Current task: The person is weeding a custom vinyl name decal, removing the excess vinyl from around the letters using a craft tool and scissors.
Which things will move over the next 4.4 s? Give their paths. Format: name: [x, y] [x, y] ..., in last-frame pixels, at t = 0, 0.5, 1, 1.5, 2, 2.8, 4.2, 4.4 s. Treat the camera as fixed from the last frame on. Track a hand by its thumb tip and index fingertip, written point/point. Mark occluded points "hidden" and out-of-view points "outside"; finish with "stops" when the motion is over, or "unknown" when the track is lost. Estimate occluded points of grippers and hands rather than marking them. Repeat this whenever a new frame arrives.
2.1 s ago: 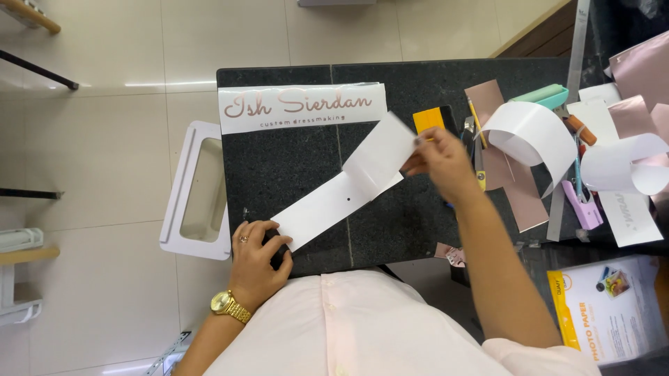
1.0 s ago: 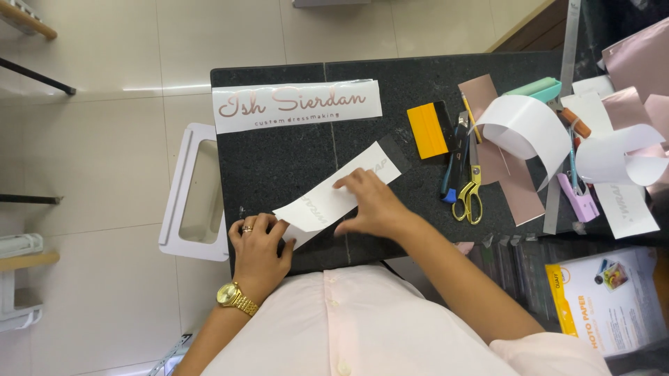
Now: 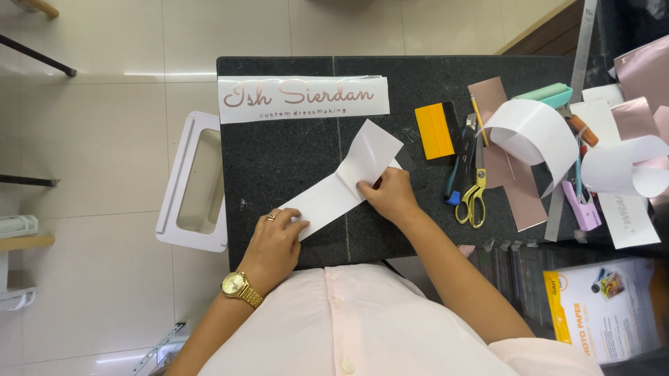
white backing paper strip: [365, 162] [403, 144] [431, 137] [488, 109] [301, 134] [324, 142] stops
left hand: [290, 239]/[306, 226] [291, 241]/[306, 226] [289, 239]/[297, 225] [289, 242]/[283, 230] [294, 245]/[291, 234] [295, 241]/[283, 236] [296, 256]/[276, 238] [297, 255]/[278, 236]
right hand: [361, 182]/[372, 189] [405, 160]/[413, 166] [434, 149]/[442, 160] [487, 124]/[497, 132] [326, 145]/[323, 149] [297, 251]/[302, 245] [306, 235]/[312, 239] [312, 227]/[315, 232]

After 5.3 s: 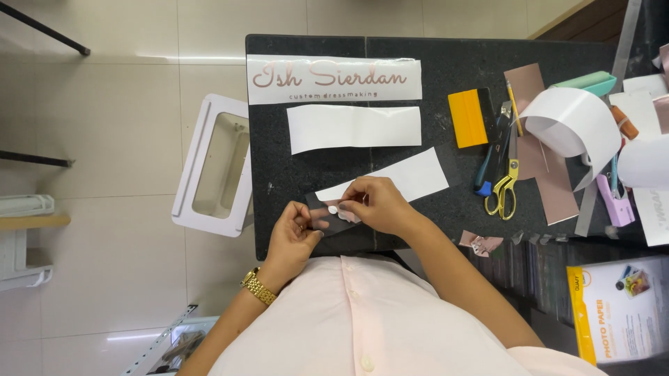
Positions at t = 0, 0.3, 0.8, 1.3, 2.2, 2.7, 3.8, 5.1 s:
left hand: [322, 234]/[310, 218] [318, 231]/[313, 215] [316, 231]/[310, 214] [315, 229]/[325, 200] [335, 221]/[314, 195] [334, 222]/[317, 194] [337, 206]/[319, 194] [336, 212]/[324, 186]
right hand: [344, 206]/[341, 203] [342, 203]/[340, 204] [344, 196]/[342, 196] [349, 190]/[346, 190] [347, 208]/[341, 189] [351, 198]/[345, 175] [345, 208]/[343, 197] [350, 195]/[341, 190]

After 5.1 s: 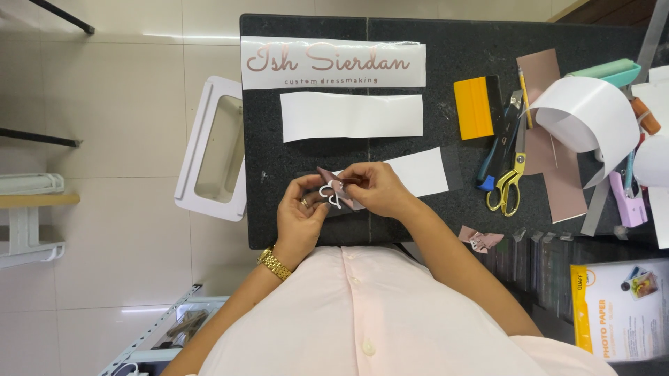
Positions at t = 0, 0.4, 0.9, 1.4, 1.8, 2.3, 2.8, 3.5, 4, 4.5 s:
rose-gold vinyl decal with white underside on clear transfer film: [376, 181] [376, 181] [376, 183] [376, 185] [375, 184] [371, 185] [370, 186] [361, 178] stops
left hand: [330, 204]/[318, 177] [331, 206]/[318, 176] [327, 206]/[313, 175] [327, 210]/[314, 176] [328, 208]/[315, 174] [329, 210]/[315, 175] [322, 206]/[310, 169] [316, 198]/[299, 161] [335, 191]/[300, 150] [334, 191]/[295, 149]
right hand: [344, 187]/[336, 182] [341, 176]/[342, 179] [344, 180]/[340, 177] [345, 189]/[337, 160] [340, 177]/[336, 178] [344, 185]/[342, 186] [349, 173]/[342, 168] [341, 190]/[334, 163] [356, 173]/[354, 147] [349, 188]/[353, 151]

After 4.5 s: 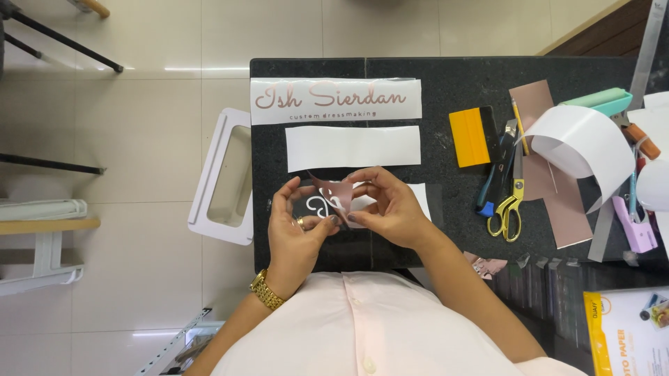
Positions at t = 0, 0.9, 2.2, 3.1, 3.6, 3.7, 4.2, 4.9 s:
left hand: [333, 220]/[297, 181] [340, 222]/[304, 180] [337, 223]/[308, 179] stops
right hand: [347, 218]/[350, 182] [350, 215]/[353, 179] [342, 207]/[346, 188] [352, 195]/[353, 181] [346, 197]/[351, 187] [348, 195]/[352, 185] [349, 208]/[353, 189] [363, 195]/[363, 174]

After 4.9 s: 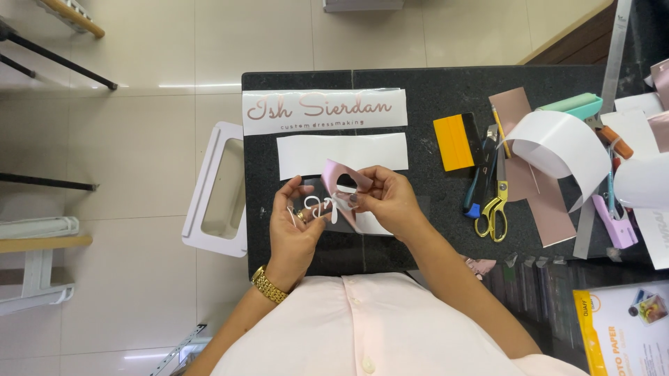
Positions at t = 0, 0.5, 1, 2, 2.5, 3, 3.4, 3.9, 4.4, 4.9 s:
left hand: [325, 222]/[300, 180] [326, 221]/[299, 180] [326, 222]/[301, 180] [319, 221]/[296, 178] [330, 226]/[306, 179] [334, 230]/[306, 182] [332, 231]/[304, 183] [327, 226]/[295, 181] [314, 221]/[280, 178] [311, 221]/[276, 175]
right hand: [352, 199]/[352, 179] [355, 197]/[355, 170] [349, 185]/[353, 187] [363, 179]/[361, 184] [345, 197]/[358, 186] [345, 198]/[358, 188] [338, 200]/[353, 189] [346, 189]/[361, 181] [349, 191]/[367, 180] [345, 204]/[361, 174]

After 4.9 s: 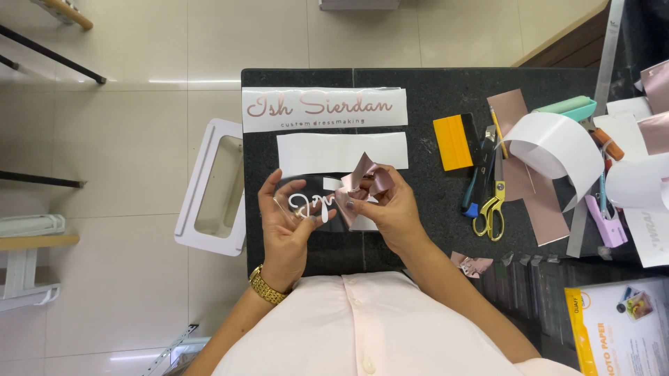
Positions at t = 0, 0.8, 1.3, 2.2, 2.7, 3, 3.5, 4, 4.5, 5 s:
rose-gold vinyl decal with white underside on clear transfer film: [346, 204] [348, 202] [349, 204] [362, 184] [362, 181] [363, 176] [362, 169] [361, 168] [353, 173] [353, 174]
left hand: [313, 220]/[278, 173] [314, 220]/[277, 172] [312, 220]/[277, 172] [348, 245]/[346, 251] [346, 195]/[334, 171] [348, 190]/[332, 160] [346, 181]/[332, 151] [346, 174]/[337, 154] [350, 168]/[331, 157] [340, 167]/[324, 160]
right hand: [347, 203]/[363, 173] [352, 203]/[365, 172] [350, 202]/[364, 164] [358, 196]/[382, 150] [358, 184]/[386, 144] [360, 173]/[388, 129] [363, 161]/[386, 117] [359, 156]/[380, 121] [347, 161]/[369, 129] [346, 163]/[372, 129]

